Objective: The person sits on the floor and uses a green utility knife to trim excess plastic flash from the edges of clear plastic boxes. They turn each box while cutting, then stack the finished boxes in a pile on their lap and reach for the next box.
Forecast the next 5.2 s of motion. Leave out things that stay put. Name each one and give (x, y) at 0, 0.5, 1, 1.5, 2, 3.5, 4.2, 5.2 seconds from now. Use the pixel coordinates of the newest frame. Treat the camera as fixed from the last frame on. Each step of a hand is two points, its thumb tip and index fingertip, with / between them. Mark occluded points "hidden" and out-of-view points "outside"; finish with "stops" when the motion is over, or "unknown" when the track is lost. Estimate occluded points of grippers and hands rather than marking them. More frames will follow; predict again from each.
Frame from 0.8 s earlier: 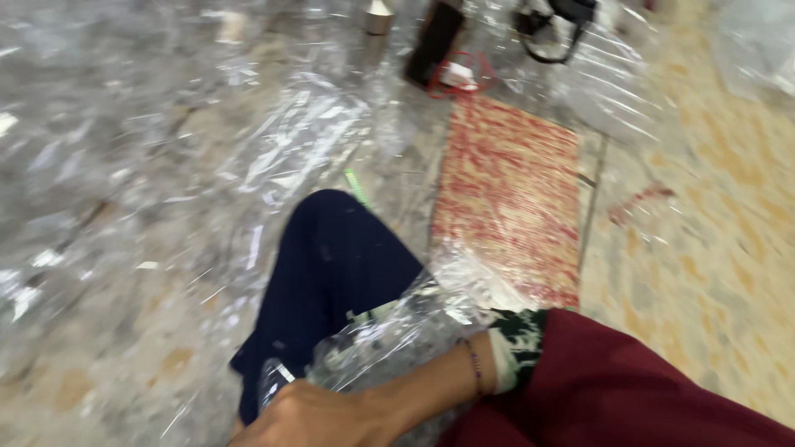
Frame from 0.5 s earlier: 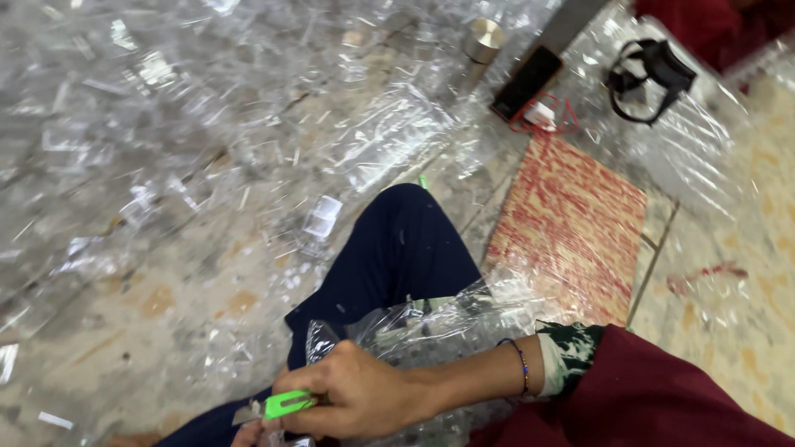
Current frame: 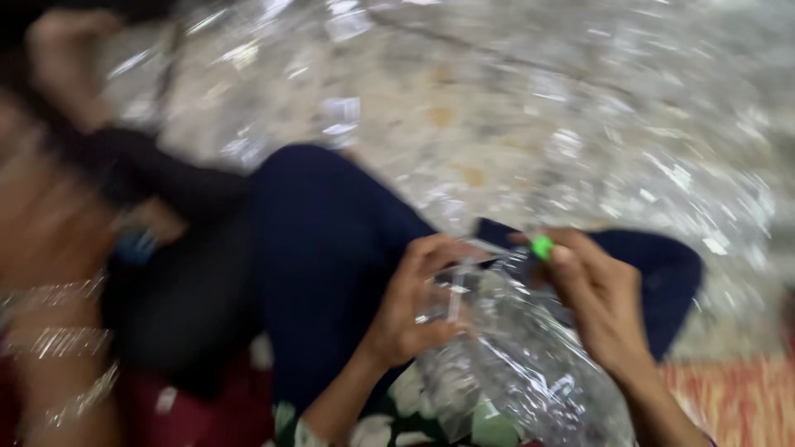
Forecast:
green utility knife: (542, 248) (472, 253) (469, 236) (482, 213) (508, 265) (516, 272) (557, 270) (516, 288)
clear plastic box: (472, 292) (430, 293) (432, 277) (441, 260) (457, 289) (469, 292) (483, 296) (475, 282)
left hand: (457, 329)/(454, 246) (425, 314)/(405, 238) (430, 307)/(408, 233) (443, 292)/(428, 218) (442, 320)/(445, 241) (449, 320)/(457, 248) (478, 339)/(475, 242) (438, 288)/(456, 238)
right hand: (555, 246)/(522, 238) (491, 262)/(474, 231) (504, 244)/(488, 229) (491, 211)/(481, 200) (523, 270)/(524, 262) (525, 273)/(523, 260) (509, 273)/(518, 269) (528, 289)/(519, 274)

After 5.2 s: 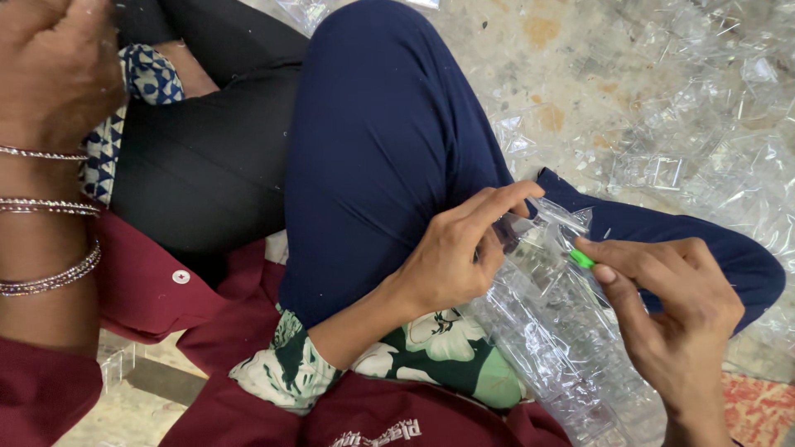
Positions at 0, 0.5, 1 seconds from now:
green utility knife: (581, 258) (567, 247) (604, 242)
right hand: (594, 263)/(592, 244) (581, 253)/(579, 242) (606, 249)/(619, 250)

